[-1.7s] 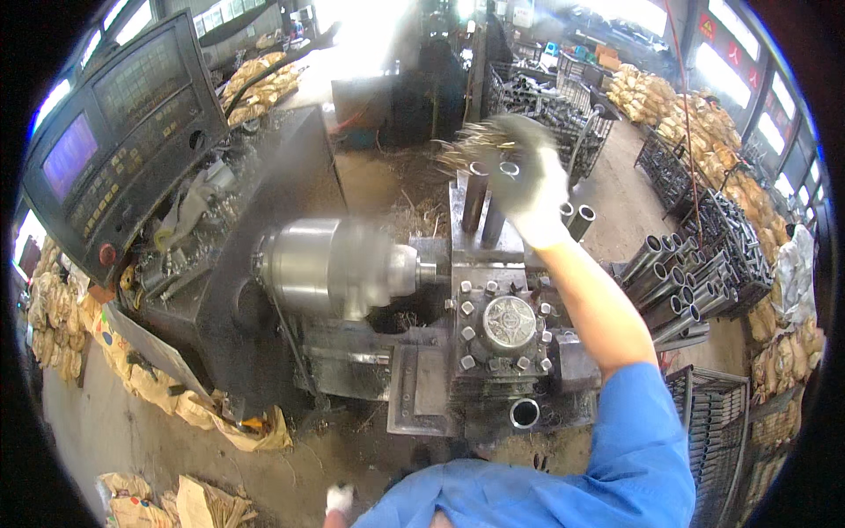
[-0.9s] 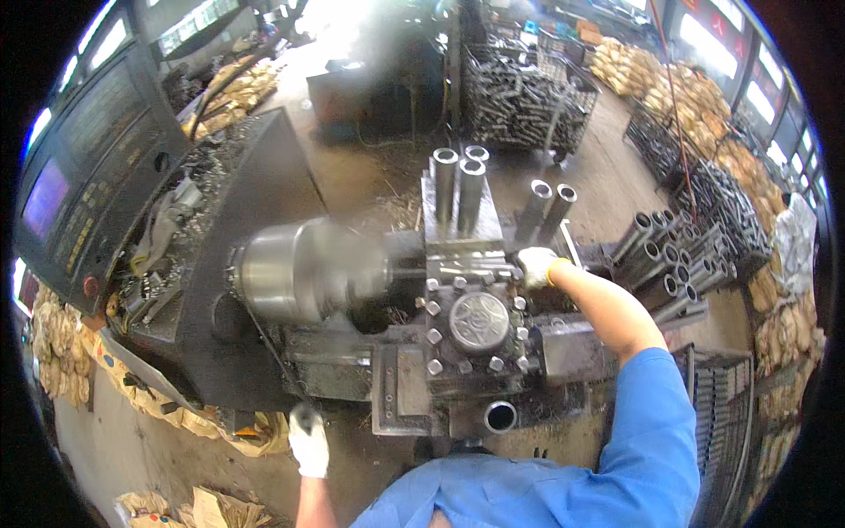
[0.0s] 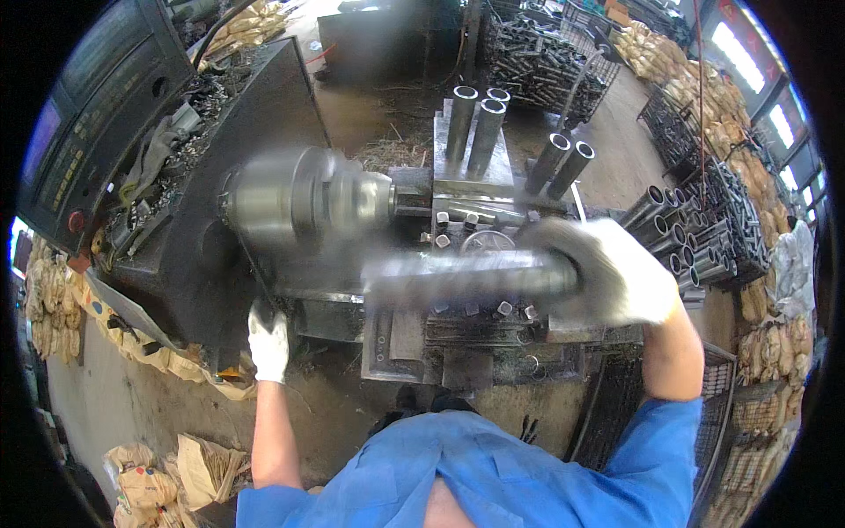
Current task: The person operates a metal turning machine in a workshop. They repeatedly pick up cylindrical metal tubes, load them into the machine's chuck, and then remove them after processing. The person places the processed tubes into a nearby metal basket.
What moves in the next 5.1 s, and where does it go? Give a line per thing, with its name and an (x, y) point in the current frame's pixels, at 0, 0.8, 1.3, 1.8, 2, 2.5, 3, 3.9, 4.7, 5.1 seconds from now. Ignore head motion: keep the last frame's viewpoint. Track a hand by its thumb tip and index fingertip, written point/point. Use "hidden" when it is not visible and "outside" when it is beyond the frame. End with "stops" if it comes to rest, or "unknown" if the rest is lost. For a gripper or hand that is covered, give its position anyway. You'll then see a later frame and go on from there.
steel tube: (481, 211) (481, 211) (481, 211) (484, 204) (521, 182) (638, 309) (455, 440) outside outside outside
steel tube: (475, 280) (441, 208) (423, 206) (409, 205) (409, 205) (409, 205) (409, 205) hidden hidden hidden
left hand: (279, 313)/(257, 300) (228, 389)/(232, 387) (215, 382)/(225, 388) (219, 382)/(222, 382) (179, 358)/(158, 355) (120, 193)/(97, 174) (449, 444)/(434, 397) outside outside outside
right hand: (537, 294)/(530, 244) (485, 226)/(486, 210) (444, 224)/(439, 204) (508, 222)/(506, 212) (538, 200)/(537, 184) (650, 311)/(674, 281) (440, 455)/(428, 421) outside outside unknown

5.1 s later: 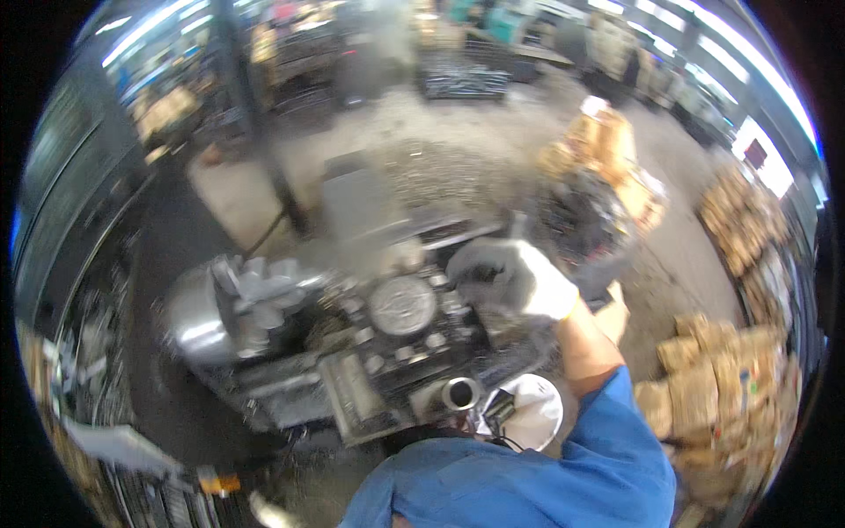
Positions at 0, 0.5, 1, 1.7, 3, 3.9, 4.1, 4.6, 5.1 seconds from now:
steel tube: (452, 399) (452, 399) (452, 399) hidden (435, 371) (344, 273) (346, 273) (336, 271) (305, 283)
left hand: (256, 482)/(259, 483) (326, 486)/(325, 482) (302, 401)/(276, 379) (302, 316)/(285, 278) (307, 302)/(289, 274) (251, 500)/(258, 492) (235, 516)/(245, 506) (231, 507)/(237, 492) (234, 501)/(236, 490)
right hand: (466, 298)/(451, 275) (347, 272)/(331, 259) (336, 240)/(340, 231) (323, 293)/(328, 281) (435, 397)/(424, 363) (389, 268)/(383, 259) (388, 271)/(377, 264) (385, 272)/(384, 264) (306, 280)/(293, 262)

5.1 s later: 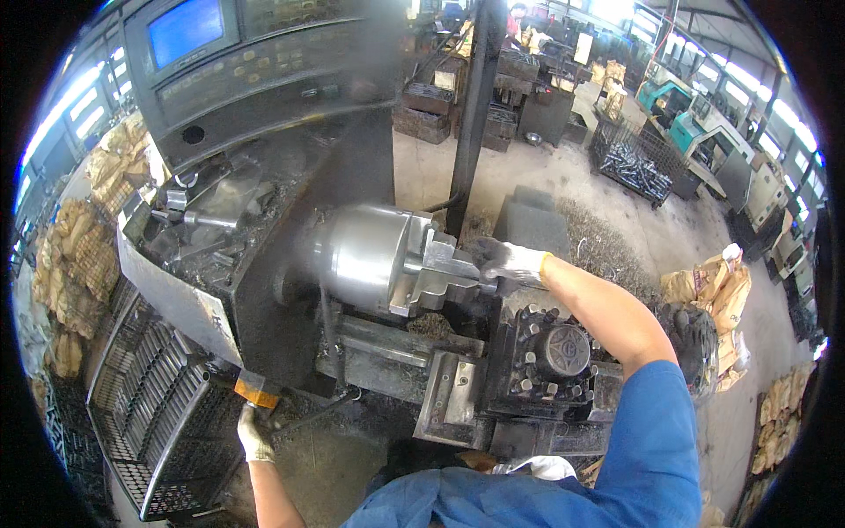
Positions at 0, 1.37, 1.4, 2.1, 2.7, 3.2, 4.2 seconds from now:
left hand: (246, 401)/(255, 394) (362, 402)/(349, 395) (353, 425)/(341, 420) outside unknown
right hand: (483, 276)/(475, 254) (521, 468)/(524, 458) (515, 459)/(517, 450) (321, 480)/(318, 474) (289, 508)/(291, 499) (222, 480)/(222, 476) (182, 453)/(182, 452)

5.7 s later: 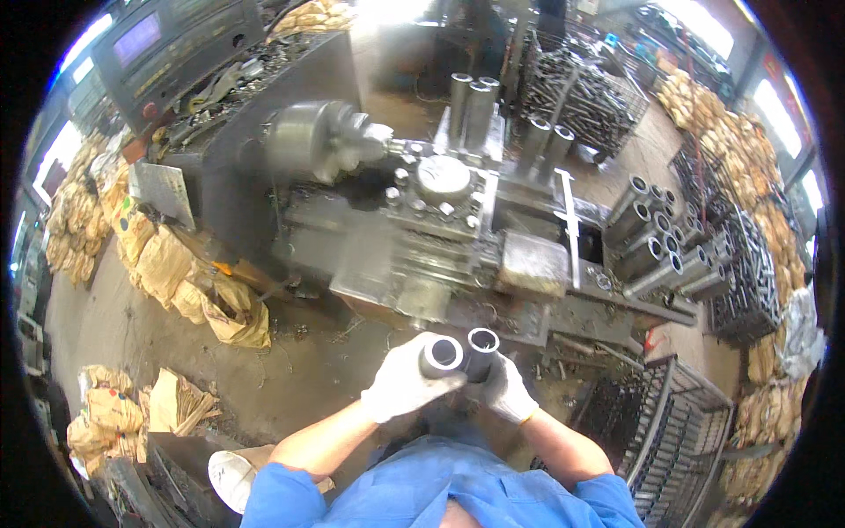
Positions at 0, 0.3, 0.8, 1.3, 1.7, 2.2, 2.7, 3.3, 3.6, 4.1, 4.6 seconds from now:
steel tube: (396, 149) (396, 149) (396, 149) (423, 162) (418, 168) (477, 192) hidden hidden hidden (465, 176) (472, 167)
steel tube: (440, 359) (344, 230) (364, 233) (364, 233) (364, 233) (364, 233) (382, 207) (428, 160) (433, 168) (402, 148) (403, 156)
steel tube: (479, 355) (436, 298) (435, 277) stops
left hand: (461, 376)/(449, 344) (376, 247)/(362, 231) (366, 246)/(362, 210) (408, 165)/(413, 151) (403, 177)/(409, 151) (382, 203)/(381, 165) (394, 240)/(388, 226) (313, 265)/(309, 263) (228, 298)/(238, 301) (211, 290)/(218, 297) (200, 280)/(192, 281)
right hand: (458, 386)/(468, 356) (411, 309)/(429, 284) (484, 256)/(488, 233) (422, 184)/(427, 176) (433, 188)/(431, 186) (495, 203)/(494, 191) (396, 147)/(384, 131) (467, 178)/(473, 168) (464, 191)/(463, 176) (410, 171)/(409, 157) (500, 187)/(504, 176)

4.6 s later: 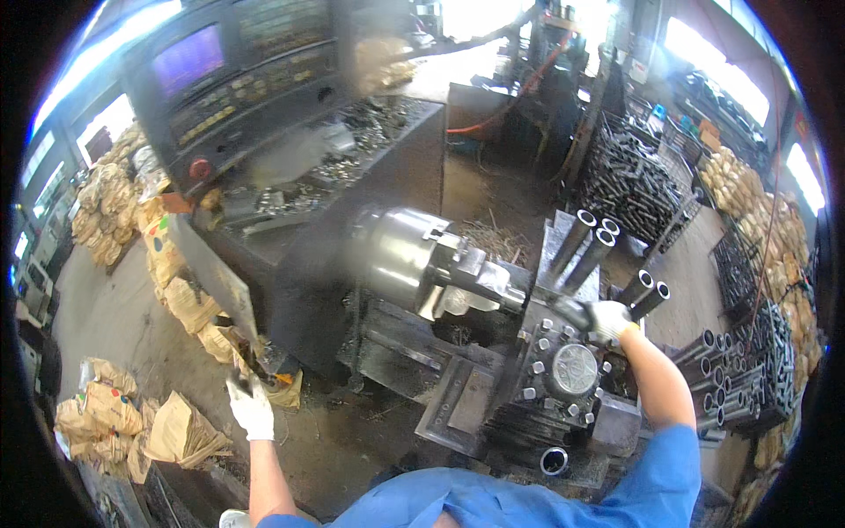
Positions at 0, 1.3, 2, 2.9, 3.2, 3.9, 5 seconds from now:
steel tube: (570, 312) outside hidden hidden hidden hidden hidden
left hand: (249, 375)/(238, 370) outside outside unknown
right hand: (588, 328)/(592, 316) outside/(453, 514) outside unknown

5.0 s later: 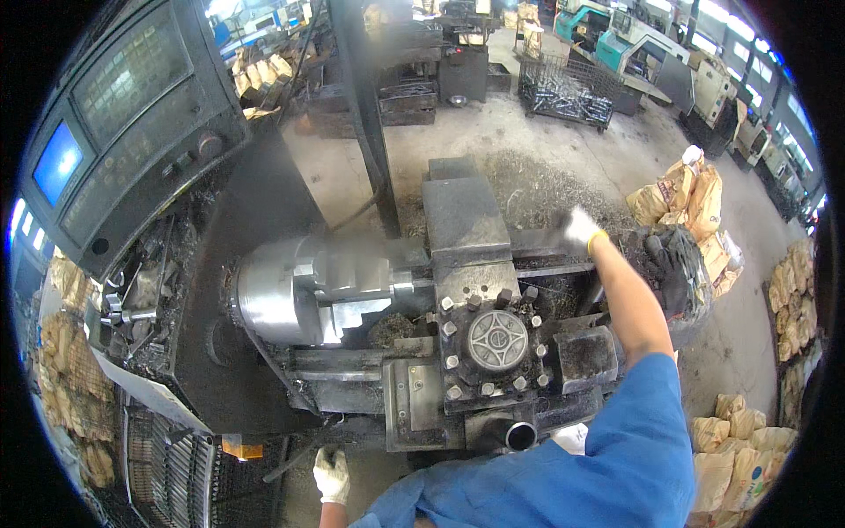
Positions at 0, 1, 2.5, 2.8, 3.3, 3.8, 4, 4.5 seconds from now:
steel tube: (404, 282) (427, 280) hidden hidden hidden hidden hidden hidden
steel tube: (507, 434) (507, 434) (516, 430) (458, 269) (434, 280) (409, 281) stops
left hand: (337, 452)/(333, 448) (410, 303)/(408, 268) (389, 325)/(385, 288) (336, 420)/(333, 412) (242, 460)/(253, 453) (246, 452)/(247, 446) (238, 456)/(224, 451) (207, 207)/(171, 172)
right hand: (567, 225)/(564, 211) (450, 294)/(454, 287) (502, 437)/(514, 396) (526, 280)/(516, 249) (463, 289)/(459, 276) (435, 270)/(428, 220) (584, 293)/(601, 243) (557, 438)/(554, 439)

